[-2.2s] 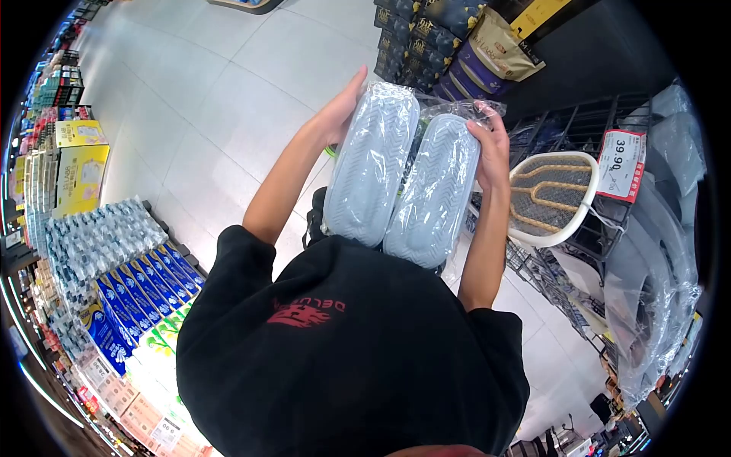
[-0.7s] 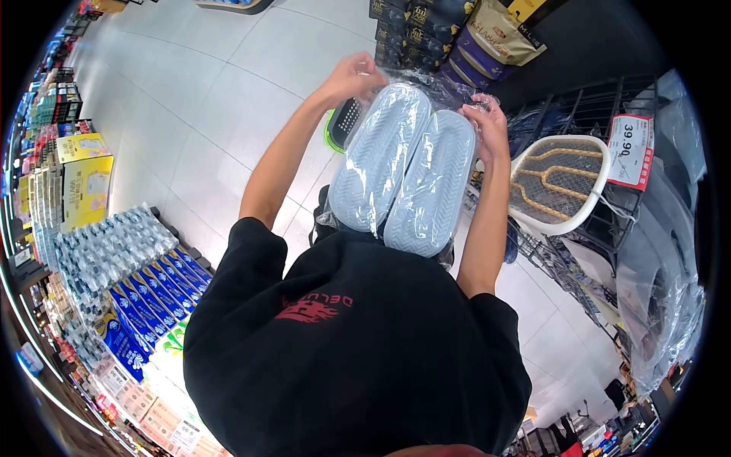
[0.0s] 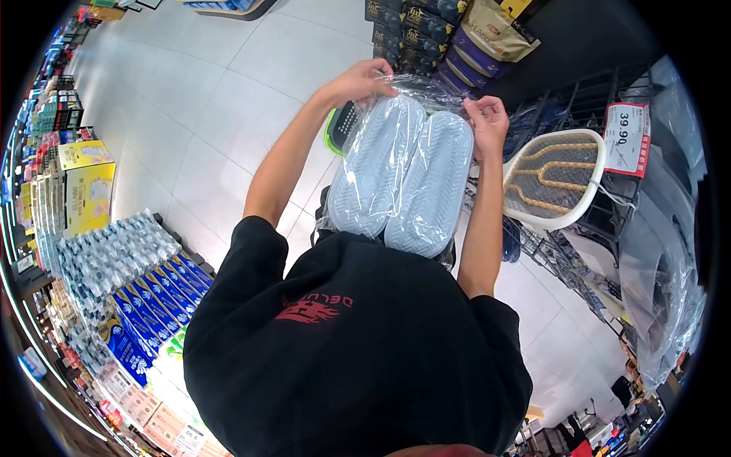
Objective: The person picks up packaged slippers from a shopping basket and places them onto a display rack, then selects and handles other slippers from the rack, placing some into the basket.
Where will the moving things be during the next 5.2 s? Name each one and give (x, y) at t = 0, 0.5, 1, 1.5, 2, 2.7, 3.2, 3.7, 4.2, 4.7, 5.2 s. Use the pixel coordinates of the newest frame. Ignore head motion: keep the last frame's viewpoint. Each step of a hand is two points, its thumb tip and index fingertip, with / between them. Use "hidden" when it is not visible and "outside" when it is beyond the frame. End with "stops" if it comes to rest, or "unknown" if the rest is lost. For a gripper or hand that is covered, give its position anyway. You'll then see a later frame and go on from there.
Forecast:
bagged pair of grey-blue slippers: (402, 174) (392, 179) (387, 190) (389, 226) (406, 236) (414, 225) (421, 203) (402, 189) (399, 147) (389, 208) (434, 165)
left hand: (396, 94)/(391, 85) (380, 107)/(375, 100) (363, 136)/(359, 132) (340, 203)/(362, 188) (398, 198)/(382, 200) (377, 160)/(386, 191) (344, 176)/(355, 176) (361, 136)/(369, 152) (422, 166)/(417, 178) (433, 171)/(426, 173) (478, 108)/(479, 89)
right hand: (466, 102)/(478, 102) (443, 118)/(455, 116) (430, 150)/(435, 151) (426, 207)/(417, 198) (419, 207)/(422, 213) (462, 222)/(437, 224) (470, 223)/(444, 220) (467, 218)/(442, 208) (465, 201)/(448, 188) (483, 211)/(472, 200) (529, 127)/(483, 113)

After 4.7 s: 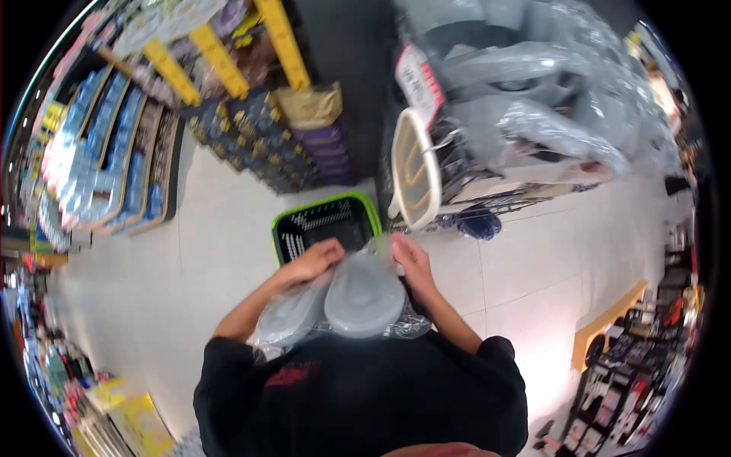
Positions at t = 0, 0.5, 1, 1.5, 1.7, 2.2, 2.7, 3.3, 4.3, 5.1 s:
bagged pair of grey-blue slippers: (335, 302) (314, 263) (321, 265) (327, 257) (326, 255) (333, 248) (331, 250) (290, 206) (625, 140) (550, 143)
left hand: (342, 253)/(341, 258) (302, 207)/(294, 195) (306, 229)/(293, 207) (329, 221)/(309, 217) (325, 222)/(307, 218) (297, 220)/(289, 211) (289, 216)/(301, 217) (178, 224)/(189, 192) (649, 56)/outside (551, 164)/(542, 122)
right hand: (394, 247)/(385, 245) (344, 178)/(316, 200) (336, 226)/(327, 219) (322, 214)/(341, 168) (337, 210)/(341, 192) (353, 204)/(354, 200) (363, 199)/(355, 200) (549, 168)/(580, 162) (646, 134)/(628, 96) (554, 172)/(561, 155)

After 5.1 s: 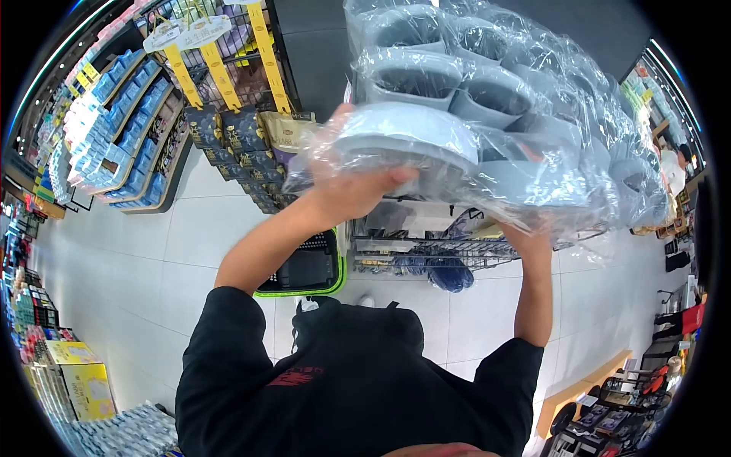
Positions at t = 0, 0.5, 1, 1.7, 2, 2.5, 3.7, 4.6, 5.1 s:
bagged pair of grey-blue slippers: (457, 166) (460, 158) (469, 143) (463, 210) (466, 212) (467, 200) (467, 127) (469, 122) (458, 124)
bagged pair of grey-blue slippers: (451, 91) (451, 91) (451, 91) (451, 91) (451, 91) (446, 76) (477, 45) stops
left hand: (408, 172)/(396, 128) (419, 159)/(412, 123) (422, 140)/(416, 108) (397, 215)/(387, 150) (317, 142)/(367, 52) (447, 51)/(437, 12) (424, 70)/(418, 55) (432, 119)/(433, 54) (428, 121)/(431, 54)
right hand: (486, 208)/(496, 190) (495, 207)/(547, 148) (501, 174)/(539, 144) (540, 204)/(546, 172) (533, 186)/(533, 155) (495, 187)/(500, 159) (507, 103)/(522, 104) (462, 130)/(536, 86) (459, 145)/(520, 97)

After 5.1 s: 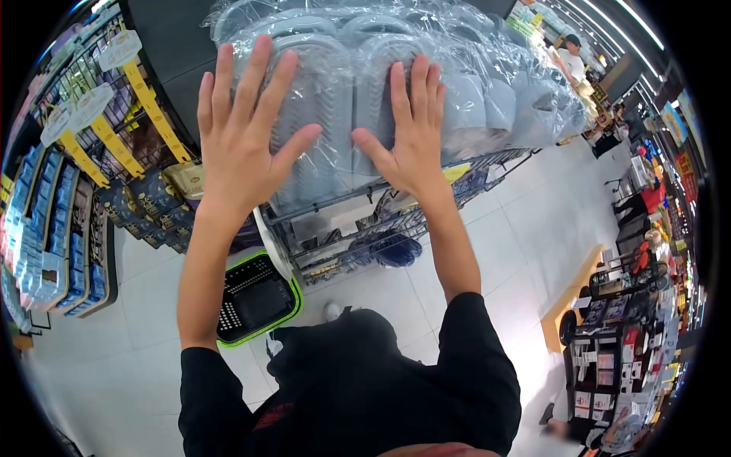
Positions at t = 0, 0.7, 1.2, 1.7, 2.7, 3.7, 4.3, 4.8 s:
bagged pair of grey-blue slippers: (348, 114) (347, 111) (347, 113) (327, 109) stops
black and green shopping basket: (254, 297) (254, 297) (254, 297) (254, 297) (249, 299) (226, 301) (214, 305) (210, 292)
left hand: (315, 126)/(297, 60) (332, 125)/(327, 52) (339, 128)/(310, 44) (241, 302)/(219, 292) (266, 425)/(275, 434) (232, 420)/(243, 426) (183, 408)/(185, 408) (181, 290)/(172, 288)
right hand: (354, 135)/(400, 68) (340, 106)/(403, 37) (345, 110)/(415, 43) (263, 363)/(231, 320) (291, 299)/(306, 297) (242, 307)/(246, 309) (237, 324)/(241, 324) (252, 334)/(262, 334)

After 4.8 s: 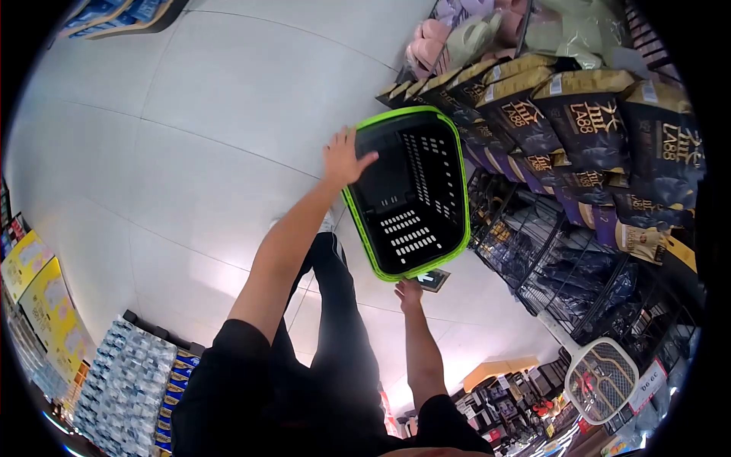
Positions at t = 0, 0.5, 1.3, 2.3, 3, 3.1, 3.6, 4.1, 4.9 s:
black and green shopping basket: (407, 192) (407, 216) (383, 213) (376, 181) (290, 97) (287, 84) (347, 17) outside hidden
left hand: (371, 154)/(348, 127) (349, 219)/(346, 212) (308, 202)/(301, 197) (305, 157)/(289, 133) (112, 157)/(111, 162) (112, 128)/(110, 137) outside unknown
right hand: (401, 277)/(405, 277) (406, 278)/(410, 283) (353, 228)/(367, 233) (420, 277)/(412, 293) (342, 142)/(314, 171) (341, 104)/(308, 140) outside unknown

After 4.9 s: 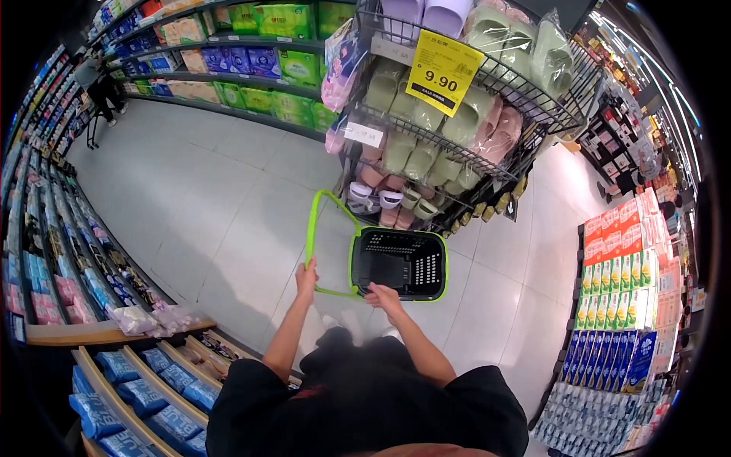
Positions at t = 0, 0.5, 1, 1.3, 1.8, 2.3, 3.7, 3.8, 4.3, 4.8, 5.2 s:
black and green shopping basket: (399, 264) (357, 249) (342, 234) (341, 233) (368, 234) (400, 243) (398, 253) stops
bagged pair of lavender slippers: (425, 14) (425, 14) (425, 14) (425, 14) (425, 14) (425, 14) outside outside outside (428, 2) outside
left hand: (314, 257)/(317, 267) (288, 226)/(284, 234) (299, 221)/(291, 238) (301, 234)/(295, 250) (300, 219)/(293, 236) (273, 207)/(271, 220) (443, 3)/outside (441, 8)/outside (419, 9)/outside (433, 13)/outside (449, 15)/outside
right hand: (373, 285)/(369, 290) (424, 338)/(420, 345) (422, 308)/(420, 313) (416, 302)/(413, 307) (395, 302)/(393, 308) (417, 296)/(415, 302) (400, 291)/(397, 297) (401, 293)/(400, 295) (409, 293)/(404, 297) (475, 212)/(476, 215) (532, 55)/(576, 62)

